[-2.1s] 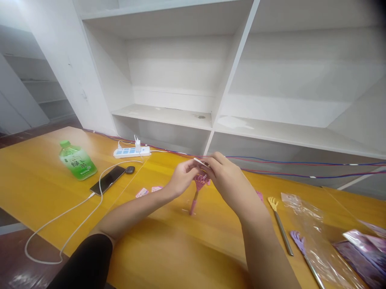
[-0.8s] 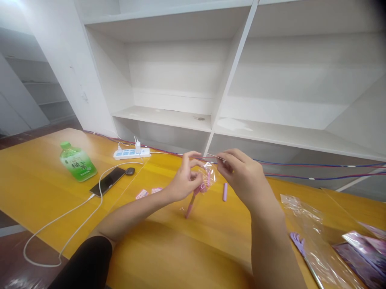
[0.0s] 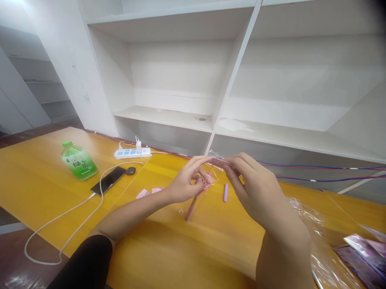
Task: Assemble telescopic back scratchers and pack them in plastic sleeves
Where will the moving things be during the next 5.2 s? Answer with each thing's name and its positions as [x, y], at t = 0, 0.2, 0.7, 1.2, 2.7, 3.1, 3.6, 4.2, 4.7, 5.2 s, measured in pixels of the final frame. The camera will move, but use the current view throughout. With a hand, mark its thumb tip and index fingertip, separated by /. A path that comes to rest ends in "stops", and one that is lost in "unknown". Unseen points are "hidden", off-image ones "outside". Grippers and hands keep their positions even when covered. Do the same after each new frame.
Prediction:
pink paper label card: [216, 161] [217, 161] [213, 161] [214, 161] [212, 168] [211, 165] [210, 169] [206, 172] stops
left hand: [206, 180]/[216, 160] [208, 179]/[216, 161] [210, 175]/[212, 161] [208, 174]/[209, 160] [200, 175]/[213, 162] [197, 175]/[211, 158] [201, 177]/[213, 158] stops
right hand: [225, 167]/[220, 168] [224, 166]/[221, 164] [220, 164]/[219, 165] [222, 163]/[219, 163] [223, 169]/[221, 169] [222, 167]/[219, 167] [222, 168]/[215, 166] [217, 169]/[211, 167] [215, 172]/[211, 172] [214, 171]/[212, 170]

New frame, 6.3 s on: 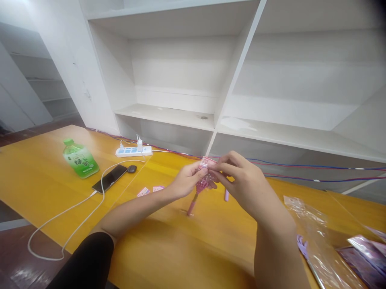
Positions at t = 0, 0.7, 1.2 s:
left hand: [211, 168]/[215, 172] [210, 167]/[210, 171] [204, 162]/[210, 174]
right hand: [215, 170]/[211, 172] [211, 171]/[214, 173] [205, 168]/[216, 178]

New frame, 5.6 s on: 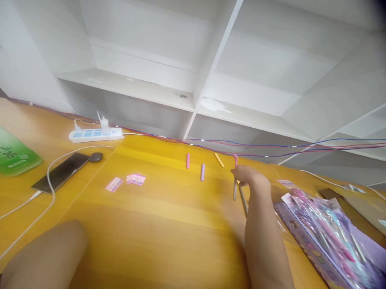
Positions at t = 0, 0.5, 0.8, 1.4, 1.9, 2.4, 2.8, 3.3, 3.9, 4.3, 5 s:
pink telescopic back scratcher: hidden [196, 166] [192, 167] [200, 162] [257, 150] [275, 154] [278, 158] [271, 158] [273, 161] stops
pink handle grip: [188, 161] [188, 161] [188, 161] [173, 145] [170, 142] [177, 150] [176, 150] [181, 155] [181, 153] [181, 151] [182, 156]

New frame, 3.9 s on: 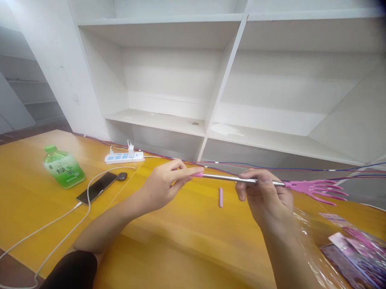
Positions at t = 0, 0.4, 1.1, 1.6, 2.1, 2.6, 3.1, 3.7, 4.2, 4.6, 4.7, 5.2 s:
pink telescopic back scratcher: [271, 183] [273, 183] [273, 182] [273, 184] [274, 184] [275, 186] [277, 187] [266, 179] [254, 179] [243, 182] [241, 183] [234, 184]
pink handle grip: [194, 174] [195, 173] [195, 177] [193, 174] [195, 176] [194, 177] [194, 179] [190, 172] [183, 174] [177, 183] [178, 184] [181, 186]
left hand: [190, 177]/[204, 172] [189, 176]/[204, 171] [189, 180]/[205, 176] [189, 177]/[206, 172] [188, 179]/[207, 174] [188, 180]/[208, 175] [189, 181]/[210, 177] [180, 172]/[201, 170] [185, 179]/[194, 174] [173, 171]/[181, 179] [177, 175]/[183, 183] [181, 178]/[185, 188]
right hand: [260, 175]/[242, 178] [260, 175]/[242, 176] [262, 175]/[243, 178] [259, 177]/[241, 177] [260, 177]/[241, 179] [261, 178]/[240, 180] [260, 178]/[239, 180] [284, 174]/[259, 162] [279, 169]/[278, 166] [265, 170]/[257, 168] [263, 171]/[256, 171] [253, 172]/[247, 174]

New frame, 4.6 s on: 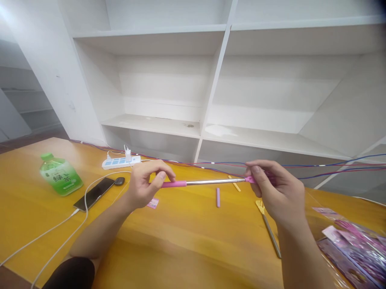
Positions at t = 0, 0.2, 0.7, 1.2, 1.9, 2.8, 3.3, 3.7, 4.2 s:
pink telescopic back scratcher: [232, 181] [230, 181] [225, 183] [224, 185] [218, 189] [217, 193] [218, 193] [216, 190] [203, 190]
pink handle grip: [174, 185] [174, 186] [176, 188] [179, 190] [185, 193] [188, 196] [188, 196] [186, 191] [181, 191]
left hand: [166, 173]/[174, 180] [170, 176]/[176, 184] [174, 180]/[179, 188] [178, 183]/[183, 191] [184, 187]/[190, 196] [187, 189]/[194, 198] [186, 189]/[194, 198] [194, 198]/[195, 190] [190, 194]/[180, 193]
right hand: [253, 168]/[246, 166] [252, 169]/[246, 169] [243, 171]/[239, 172] unknown

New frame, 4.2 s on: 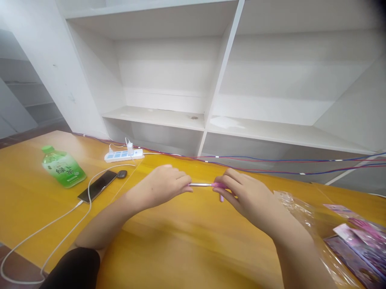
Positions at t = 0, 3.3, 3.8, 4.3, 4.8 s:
pink telescopic back scratcher: [206, 185] [256, 152] [256, 153] [240, 164] [220, 174]
pink handle grip: [183, 185] [115, 136] [114, 135] [176, 161] [189, 170]
left hand: [192, 189]/[182, 187] [94, 128]/[117, 135] [95, 126]/[115, 134] [163, 159]/[172, 165] [178, 167]/[186, 172]

